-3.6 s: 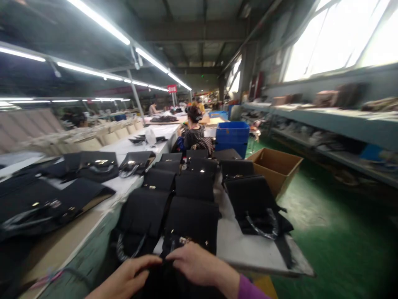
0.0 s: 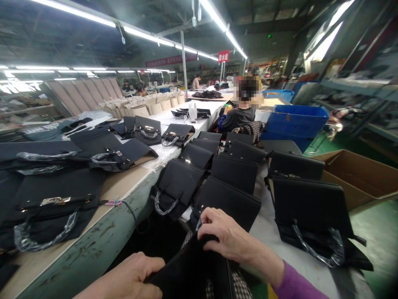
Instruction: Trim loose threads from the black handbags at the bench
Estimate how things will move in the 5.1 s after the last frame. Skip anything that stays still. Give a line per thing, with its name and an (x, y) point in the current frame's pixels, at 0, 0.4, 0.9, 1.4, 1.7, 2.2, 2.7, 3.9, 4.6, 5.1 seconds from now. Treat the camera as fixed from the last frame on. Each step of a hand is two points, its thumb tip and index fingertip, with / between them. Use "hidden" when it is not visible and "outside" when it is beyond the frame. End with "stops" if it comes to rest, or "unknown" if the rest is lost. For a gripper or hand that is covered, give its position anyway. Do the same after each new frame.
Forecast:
black handbag: (193, 272) (187, 266) (181, 257) (167, 270) (161, 274) (159, 276) (159, 277) (161, 274) (166, 265) (169, 257)
left hand: (162, 295)/outside (160, 288)/(155, 295) (156, 278)/(154, 282) (134, 290)/(138, 279) (124, 282)/(126, 285) (119, 283)/(122, 284) (120, 279)/(117, 296) (138, 264)/(134, 271) (151, 247)/(148, 256) (162, 234)/(158, 248)
right hand: (205, 249)/(201, 241) (200, 246)/(189, 237) (190, 235)/(192, 232) (188, 221)/(190, 227) (185, 222)/(189, 228) (184, 223)/(189, 228) (184, 223)/(188, 228) (186, 227)/(189, 234) (189, 225)/(191, 233) (189, 223)/(190, 231)

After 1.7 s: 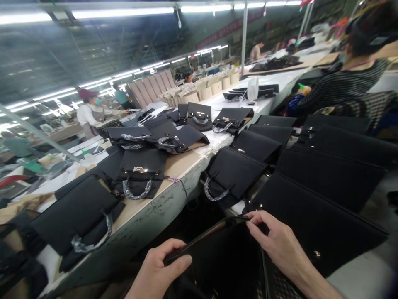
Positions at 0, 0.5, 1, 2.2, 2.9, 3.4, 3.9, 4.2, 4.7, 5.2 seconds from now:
black handbag: (223, 264) (221, 265) (221, 266) (223, 264) (227, 257) (229, 251) (231, 249) (233, 248) stops
left hand: (192, 255)/(190, 256) (188, 254)/(188, 254) (188, 250)/(185, 262) (200, 243)/(197, 248) (211, 232)/(208, 240) (221, 224)/(217, 236) (225, 224)/(222, 230) (230, 222)/(229, 230) (231, 225)/(231, 229) (236, 221)/(237, 227)

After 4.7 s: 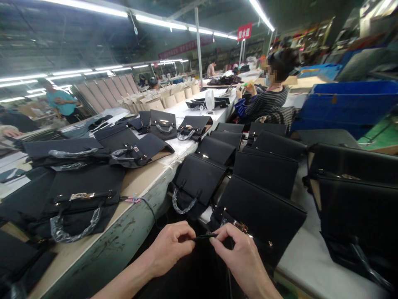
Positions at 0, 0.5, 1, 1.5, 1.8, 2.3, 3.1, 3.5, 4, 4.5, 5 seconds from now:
black handbag: (199, 272) (200, 269) (206, 267) (210, 267) (210, 267) (211, 268) (211, 271) (199, 290) outside outside (189, 298)
left hand: (193, 243)/(194, 249) (198, 237)/(200, 243) (201, 236)/(201, 245) (202, 236)/(202, 245) (203, 237)/(203, 246) (204, 237)/(203, 248) (211, 241)/(214, 249) (208, 242)/(206, 247) (170, 271)/(156, 297) outside (146, 289)/(148, 289)
right hand: (214, 237)/(219, 246) (216, 236)/(220, 244) (220, 236)/(222, 241) (225, 238)/(225, 243) (226, 239)/(224, 244) (226, 239)/(224, 243) (222, 238)/(217, 231) (209, 245)/(205, 245) (207, 241)/(204, 249) (208, 243)/(205, 247) (206, 244)/(202, 251)

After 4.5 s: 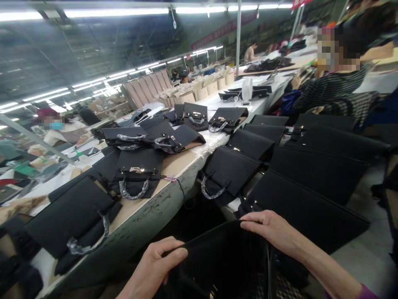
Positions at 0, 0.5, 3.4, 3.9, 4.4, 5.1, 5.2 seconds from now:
black handbag: (223, 264) (222, 258) (234, 275) (244, 262) (265, 274) (284, 288) (284, 285)
left hand: (188, 248)/(189, 259) (188, 241)/(188, 243) (243, 258)/(242, 243) (244, 236)/(243, 232) (243, 248)/(249, 249) (279, 248)/(278, 247) (282, 247)/(279, 247)

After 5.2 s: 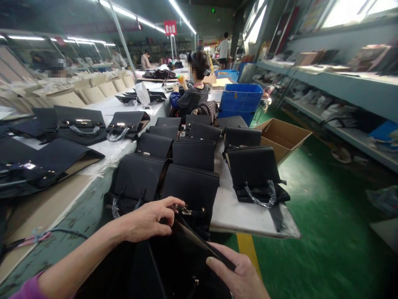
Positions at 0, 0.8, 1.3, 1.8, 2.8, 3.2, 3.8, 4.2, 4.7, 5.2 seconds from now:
black handbag: (174, 266) (173, 259) (178, 256) (177, 257) (176, 255) (176, 255) (175, 258) (179, 269) (184, 268) (178, 260)
left hand: (172, 231)/(169, 234) (175, 227)/(169, 232) (178, 226)/(173, 230) (172, 237)/(167, 239) (176, 224)/(170, 229) (178, 223)/(172, 228) (179, 224)/(172, 228) (179, 229)/(171, 233) (181, 228)/(174, 233) (182, 226)/(176, 230)
right hand: (208, 257)/(200, 244) (214, 247)/(206, 246) (213, 248)/(211, 236) (211, 242)/(207, 245) (206, 237)/(196, 238) (195, 238)/(191, 236) (190, 229)/(189, 237) (200, 243)/(197, 261) (225, 263)/(217, 268) (189, 236)/(195, 246)

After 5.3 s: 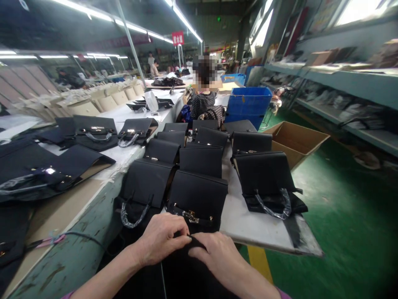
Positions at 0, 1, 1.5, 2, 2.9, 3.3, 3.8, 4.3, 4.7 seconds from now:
black handbag: (183, 272) (173, 263) (175, 263) (175, 265) (161, 266) (161, 267) (163, 261) (163, 262) (162, 258)
left hand: (189, 237)/(183, 241) (170, 234)/(167, 238) (173, 230)/(169, 237) (171, 234)/(168, 242) (156, 240)/(157, 241) (161, 241)/(165, 240) (161, 233)/(164, 236) (162, 235)/(164, 237) (163, 230)/(166, 232)
right hand: (193, 247)/(196, 253) (188, 241)/(180, 236) (189, 239)/(182, 242) (183, 236)/(177, 232) (180, 233)/(175, 243) (180, 233)/(175, 242) (182, 231)/(179, 242) (184, 231)/(178, 237) (175, 230)/(174, 240)

